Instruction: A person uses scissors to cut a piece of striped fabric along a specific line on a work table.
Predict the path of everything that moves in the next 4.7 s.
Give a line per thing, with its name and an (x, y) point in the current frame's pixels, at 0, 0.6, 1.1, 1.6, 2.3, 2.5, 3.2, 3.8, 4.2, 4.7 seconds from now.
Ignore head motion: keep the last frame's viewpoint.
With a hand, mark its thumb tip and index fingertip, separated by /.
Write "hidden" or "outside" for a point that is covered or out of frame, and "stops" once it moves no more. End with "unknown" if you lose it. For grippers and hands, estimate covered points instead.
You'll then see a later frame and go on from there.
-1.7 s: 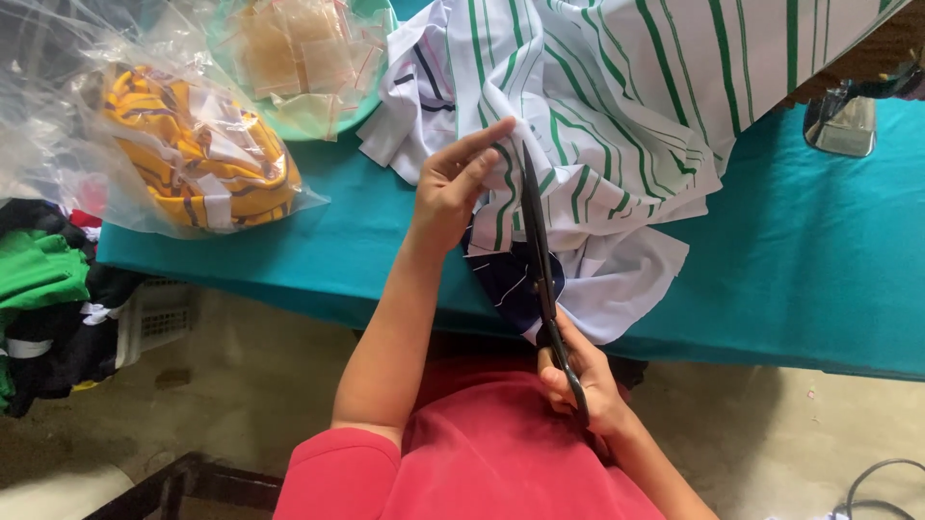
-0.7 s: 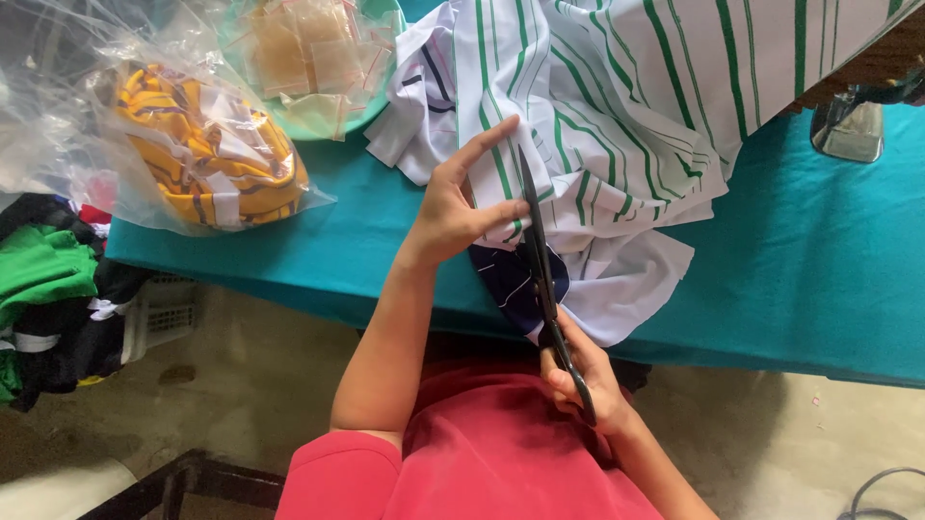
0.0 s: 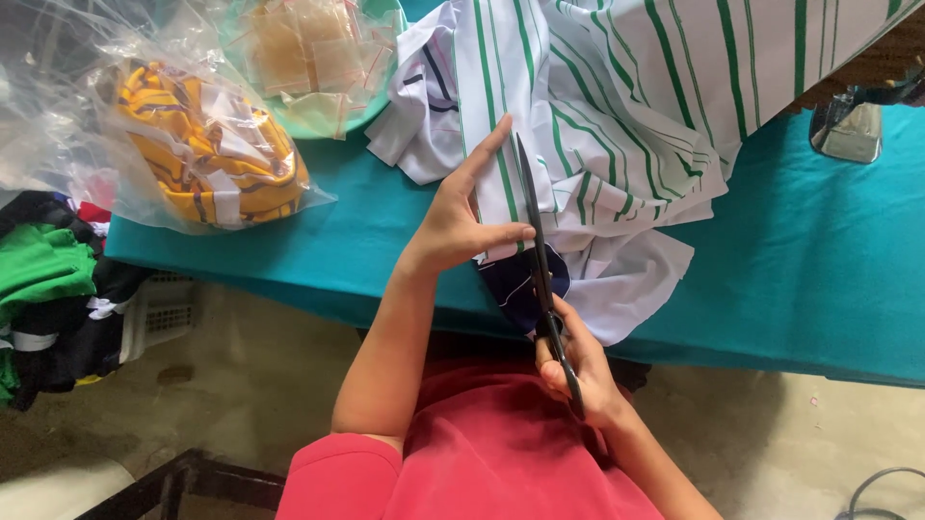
left hand: (536, 232)/(506, 116) (531, 216)/(504, 118) (522, 197)/(496, 108) (533, 219)/(498, 113) (537, 228)/(496, 117) (523, 202)/(499, 124) (531, 218)/(486, 107) (531, 230)/(485, 115) (507, 175)/(493, 120) (519, 209)/(486, 108)

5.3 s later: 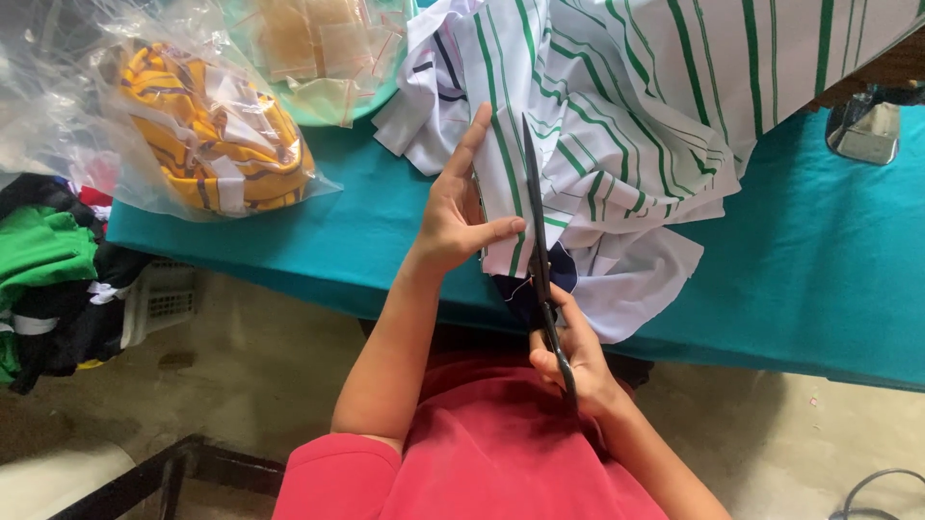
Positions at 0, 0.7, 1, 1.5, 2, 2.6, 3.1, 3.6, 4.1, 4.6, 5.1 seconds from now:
left hand: (525, 220)/(482, 106) (513, 183)/(497, 108) (526, 207)/(499, 100) (530, 212)/(495, 108) (518, 215)/(489, 105) (528, 226)/(491, 107) (507, 171)/(499, 114) (510, 190)/(478, 100) (526, 222)/(483, 107) (522, 227)/(477, 107) (513, 204)/(483, 114)
right hand: (530, 357)/(537, 281) (534, 365)/(536, 294) (536, 372)/(534, 290) (538, 370)/(532, 286) (538, 382)/(531, 293) (526, 364)/(535, 290) (533, 374)/(534, 296) (539, 373)/(530, 293) (534, 369)/(529, 287) (529, 368)/(531, 290) (522, 362)/(530, 294)

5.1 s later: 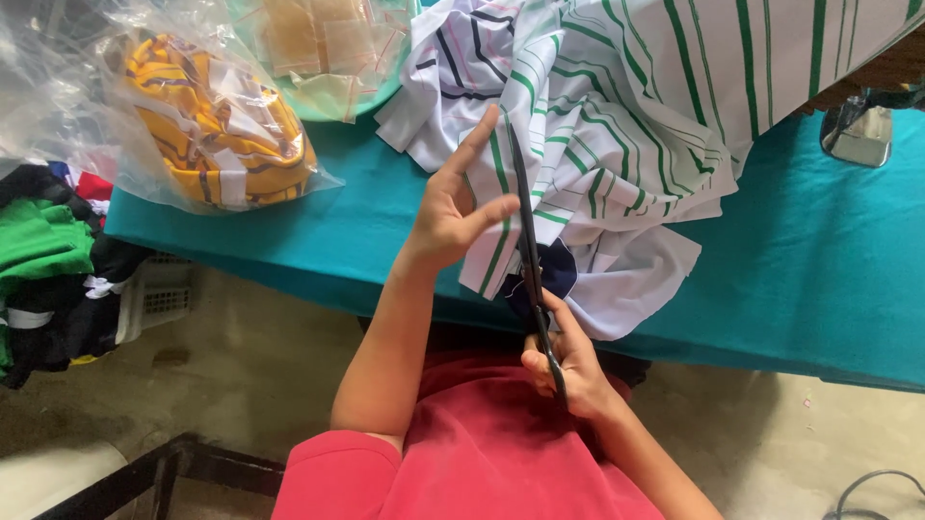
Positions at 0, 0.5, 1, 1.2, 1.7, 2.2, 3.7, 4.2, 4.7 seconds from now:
left hand: (517, 198)/(489, 108) (511, 167)/(498, 99) (537, 215)/(508, 105) (535, 220)/(503, 105) (536, 225)/(507, 109) (532, 218)/(504, 109) (526, 219)/(509, 106) (504, 164)/(512, 114) (469, 152)/(503, 148)
right hand: (523, 357)/(531, 290) (533, 362)/(532, 291) (530, 360)/(531, 280) (531, 364)/(531, 281) (535, 363)/(535, 284) (523, 358)/(532, 290) (529, 363)/(534, 292) (535, 369)/(535, 300) (545, 364)/(527, 297)

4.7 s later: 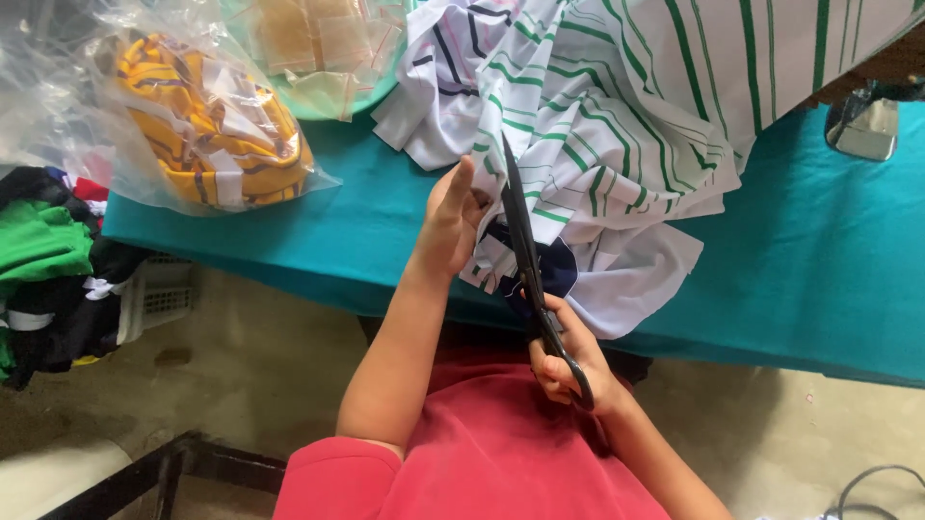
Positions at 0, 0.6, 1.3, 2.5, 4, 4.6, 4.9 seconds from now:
large black scissors: (529, 274) (592, 258) (623, 179) stops
white fabric with green stripes: (630, 104) (620, 106) (642, 92) (637, 79) stops
left hand: (469, 151)/(503, 146) (426, 145)/(416, 142) (457, 166)/(443, 149) (617, 271)/(661, 222) (549, 344)/(580, 280) (571, 272)/(578, 247) (576, 300)/(586, 282)
right hand: (546, 365)/(527, 296) (628, 318)/(619, 263) (609, 219)/(609, 201) (534, 323)/(553, 292) (550, 349)/(553, 362) (629, 284)/(639, 267) (645, 299)/(640, 261)

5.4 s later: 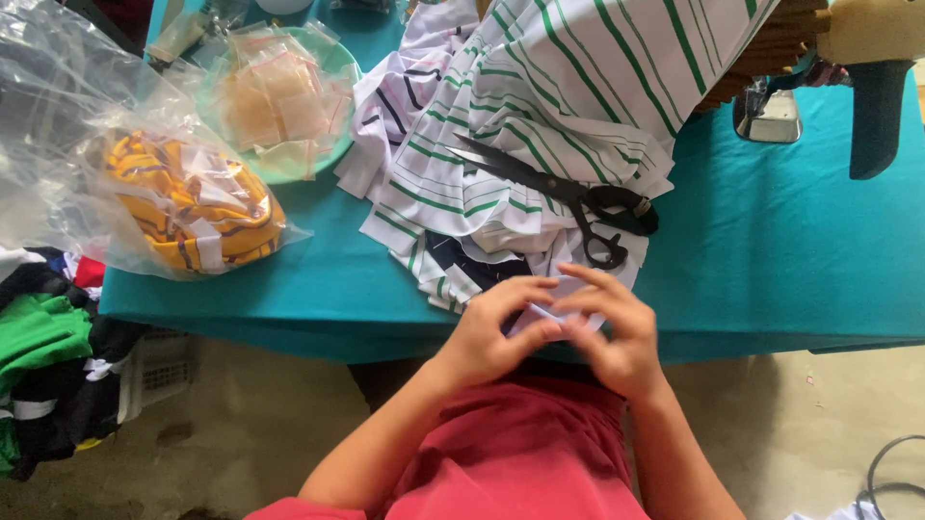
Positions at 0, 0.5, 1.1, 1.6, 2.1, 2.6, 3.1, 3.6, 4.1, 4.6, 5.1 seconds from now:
large black scissors: (564, 191) (564, 191) (564, 191) (564, 191) (564, 191) (564, 191) (564, 191) (564, 191) (556, 187) (570, 203) (592, 227)
left hand: (557, 327)/(557, 304) (577, 320)/(570, 309) (537, 287)/(531, 273) (576, 342)/(582, 267) (571, 290)/(584, 211) (549, 380)/(595, 313) (546, 383)/(601, 353) (468, 267)/(487, 228) (402, 216)/(377, 209) (390, 215)/(385, 219) (532, 240)/(528, 201)
right hand: (563, 319)/(554, 309) (494, 364)/(490, 335) (567, 280)/(577, 233) (501, 273)/(488, 248) (486, 304)/(495, 247) (489, 375)/(485, 335) (496, 355)/(489, 353) (566, 291)/(552, 300) (584, 217)/(588, 183) (576, 240)/(591, 198) (607, 301)/(588, 228)

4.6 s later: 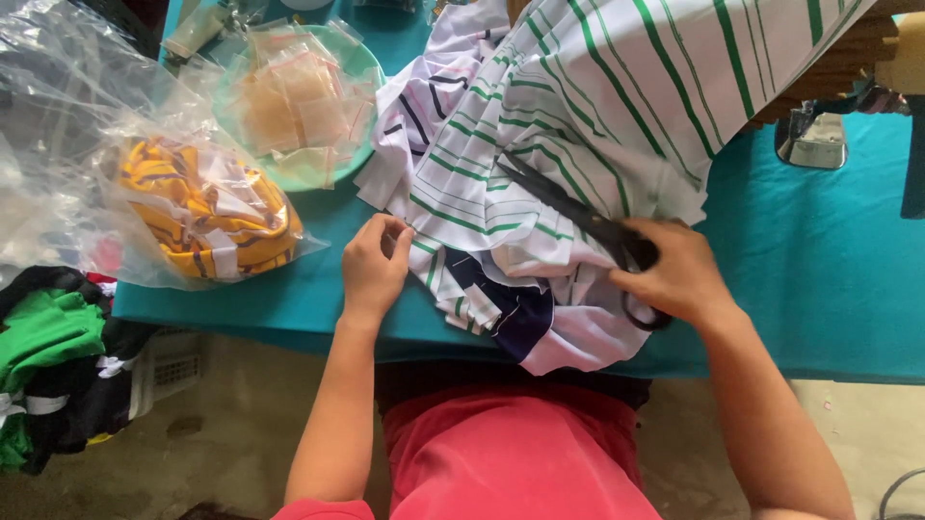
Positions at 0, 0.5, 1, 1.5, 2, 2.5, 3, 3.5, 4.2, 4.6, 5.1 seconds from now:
large black scissors: (598, 228) (628, 264) (520, 304) (501, 294) (501, 292) (544, 205) (525, 209) (523, 217) (521, 213) stops
white fabric with green stripes: (587, 118) (600, 123) (585, 129) (585, 129) (585, 129) (587, 125) (589, 124) (592, 135) stops
left hand: (410, 232)/(404, 235) (563, 279)/(559, 234) (510, 245)/(522, 232) (529, 246)/(523, 246) (485, 229)/(512, 216) (392, 218)/(384, 225) (407, 237)/(414, 200) (414, 236)/(426, 222) (421, 241)/(434, 233) (420, 241)/(431, 233) (408, 243)/(426, 224)
right hand: (603, 268)/(621, 223) (642, 353)/(620, 264) (535, 360)/(534, 309) (537, 381)/(512, 320) (513, 367)/(511, 291) (534, 272)/(557, 218) (521, 279)/(544, 222) (524, 279)/(548, 224) (538, 275)/(548, 220) stops

